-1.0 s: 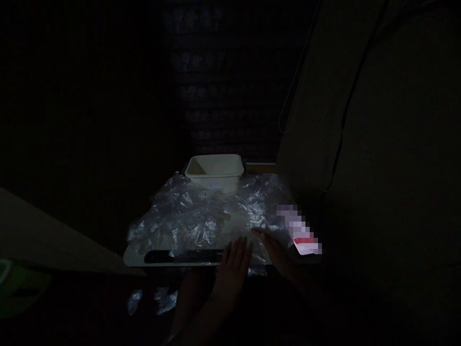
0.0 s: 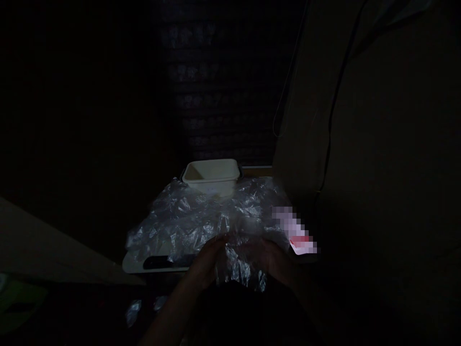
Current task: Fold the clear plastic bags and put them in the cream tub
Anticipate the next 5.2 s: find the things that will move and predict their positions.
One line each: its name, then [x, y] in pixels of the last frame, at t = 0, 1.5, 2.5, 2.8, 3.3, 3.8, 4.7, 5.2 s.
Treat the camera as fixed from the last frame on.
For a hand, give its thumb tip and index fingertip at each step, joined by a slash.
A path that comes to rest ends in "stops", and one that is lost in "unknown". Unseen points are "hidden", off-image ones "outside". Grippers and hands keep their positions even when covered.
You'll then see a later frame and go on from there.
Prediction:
clear plastic bag: [241, 261] [241, 245] [236, 241] [239, 242] [240, 245] [242, 257] stops
left hand: [232, 238]/[237, 235] [223, 241]/[229, 241] [239, 258]/[235, 236] [242, 257]/[234, 236] [242, 263]/[232, 239] [232, 271]/[238, 260] [238, 250]/[244, 249] [233, 251]/[238, 251]
right hand: [258, 240]/[245, 244] [255, 230]/[252, 225] [230, 254]/[230, 235] [242, 251]/[243, 233] [249, 246]/[243, 233] unknown

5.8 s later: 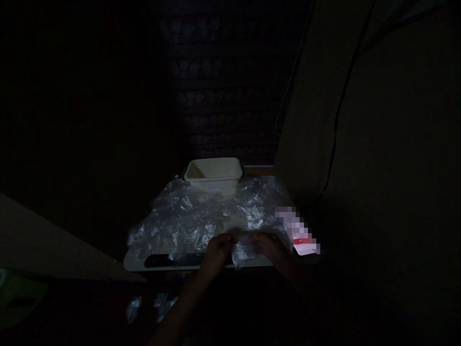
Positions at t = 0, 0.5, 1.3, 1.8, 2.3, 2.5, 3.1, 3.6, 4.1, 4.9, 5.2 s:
clear plastic bag: [245, 250] [243, 244] [247, 248] [250, 251] [251, 250] [247, 239] [232, 183] [215, 166] [206, 179] [209, 182] hidden
left hand: [232, 242]/[238, 241] [252, 265]/[246, 240] unknown
right hand: [255, 235]/[250, 239] [248, 254]/[240, 236] unknown

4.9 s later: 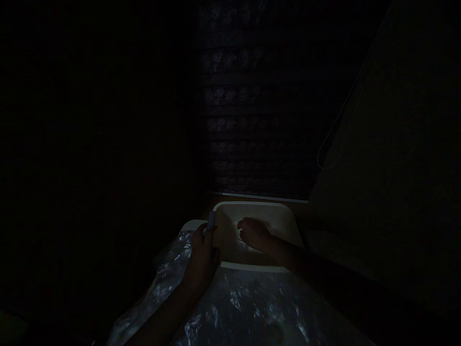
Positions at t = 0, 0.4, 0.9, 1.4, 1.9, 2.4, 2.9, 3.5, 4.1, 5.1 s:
clear plastic bag: hidden hidden [332, 337] outside outside outside outside outside outside outside
left hand: [212, 250]/[218, 226] [213, 229]/[218, 216] [246, 331]/[255, 297] outside outside outside [277, 338]/[291, 323] outside outside outside
right hand: [244, 233]/[238, 231] [275, 218]/[267, 216] outside outside outside [407, 338]/outside unknown

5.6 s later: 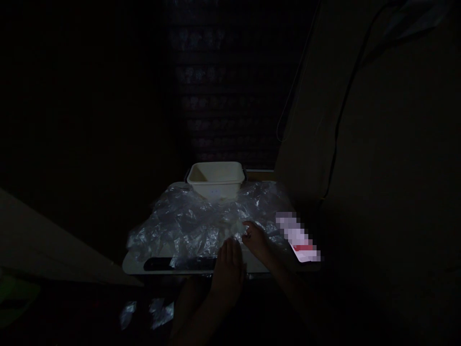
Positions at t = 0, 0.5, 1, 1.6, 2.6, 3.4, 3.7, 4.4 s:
clear plastic bag: [241, 247] [244, 248] [248, 250] [259, 266] [247, 265] [245, 274] [247, 277] [249, 279]
left hand: [242, 265]/[239, 245] [249, 264]/[242, 244] [244, 260]/[240, 241] [256, 284]/[264, 271] [268, 304]/[269, 300] [255, 263]/[260, 248] [257, 267]/[260, 252] [258, 264]/[261, 253]
right hand: [247, 236]/[243, 223] [248, 245]/[242, 238] [289, 255]/[283, 251] [275, 263]/[271, 273] [265, 247]/[262, 236] [264, 248]/[258, 247] [272, 267]/[272, 279] [265, 286]/[263, 292]

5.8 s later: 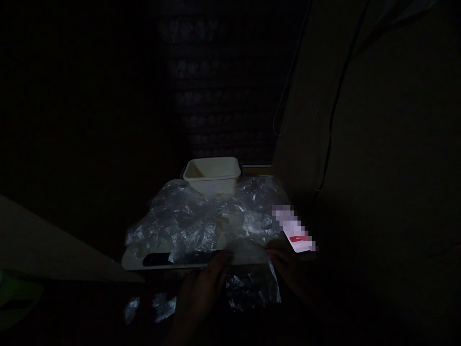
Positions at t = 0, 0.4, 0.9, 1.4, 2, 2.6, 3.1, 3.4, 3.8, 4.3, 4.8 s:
clear plastic bag: [251, 273] [249, 278] [247, 276] [245, 285] [245, 283] [243, 274] [247, 260] [243, 252] [246, 250] [253, 251] [251, 248]
left hand: [222, 273]/[230, 257] [225, 268]/[232, 261] [225, 266]/[229, 261] [230, 272]/[232, 268] [228, 270]/[233, 269] [230, 262]/[233, 264] [230, 256]/[228, 256] [224, 254]/[221, 250] [235, 256]/[240, 249] [249, 260]/[250, 240] unknown
right hand: [271, 256]/[264, 253] [268, 264]/[261, 261] [267, 270]/[261, 266] [266, 271]/[261, 270] [264, 271]/[257, 264] [267, 267]/[263, 260] [268, 255]/[264, 247] [264, 254]/[260, 243] [263, 250]/[256, 241] [272, 252]/[265, 246] [256, 224]/[248, 218]

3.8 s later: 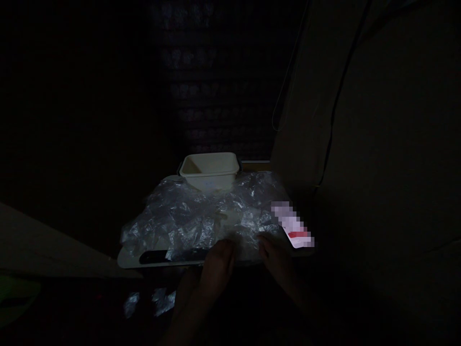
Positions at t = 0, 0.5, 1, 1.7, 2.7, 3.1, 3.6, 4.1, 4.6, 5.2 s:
clear plastic bag: [245, 247] [251, 248] [250, 244] [247, 236] [246, 235] [249, 237] [254, 241] [242, 245] [241, 245] [245, 239]
left hand: [233, 253]/[238, 246] [247, 257]/[248, 237] unknown
right hand: [262, 247]/[255, 238] [270, 249]/[263, 243] [255, 221]/[246, 214] [246, 245]/[243, 230] [252, 247]/[254, 229] [255, 244]/[254, 228] [275, 231]/[266, 225] [255, 232]/[246, 230] [259, 234]/[253, 233] [262, 226]/[256, 222]

